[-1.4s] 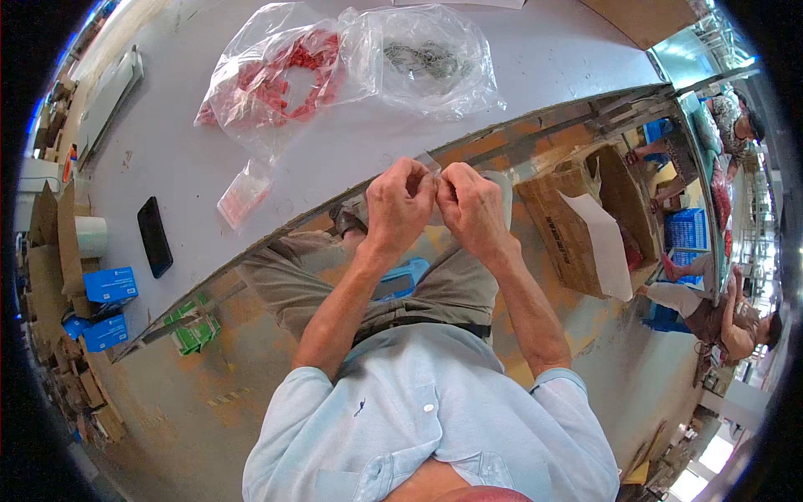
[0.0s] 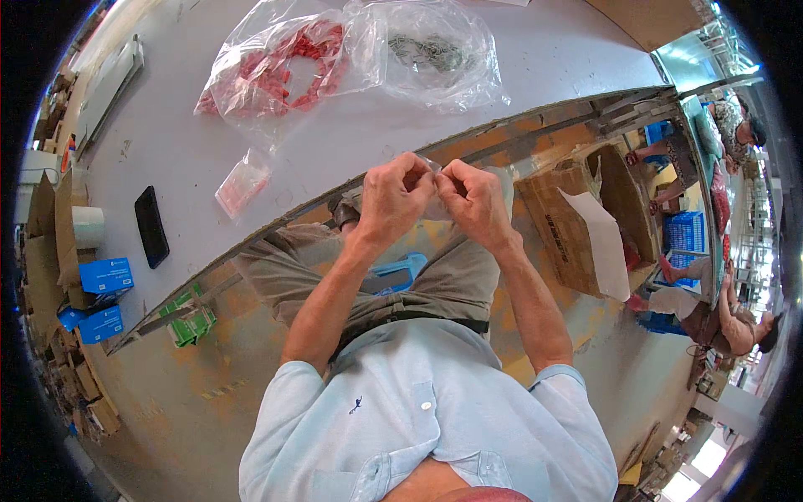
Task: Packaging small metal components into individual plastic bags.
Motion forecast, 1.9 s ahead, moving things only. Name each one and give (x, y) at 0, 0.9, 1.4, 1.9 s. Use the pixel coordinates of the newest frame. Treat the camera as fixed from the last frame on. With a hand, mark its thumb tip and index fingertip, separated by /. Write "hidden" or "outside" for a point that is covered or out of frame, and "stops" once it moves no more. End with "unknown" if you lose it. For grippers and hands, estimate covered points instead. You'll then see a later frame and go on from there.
small clear plastic zip bag: (434, 181) (437, 181) (395, 159) (376, 128)
left hand: (427, 175)/(424, 176) (433, 190)/(434, 178) (389, 177)/(391, 167) (376, 140)/(374, 135)
right hand: (440, 178)/(448, 186) (447, 172)/(451, 183) (442, 125)/(440, 125) (411, 53)/(401, 45)

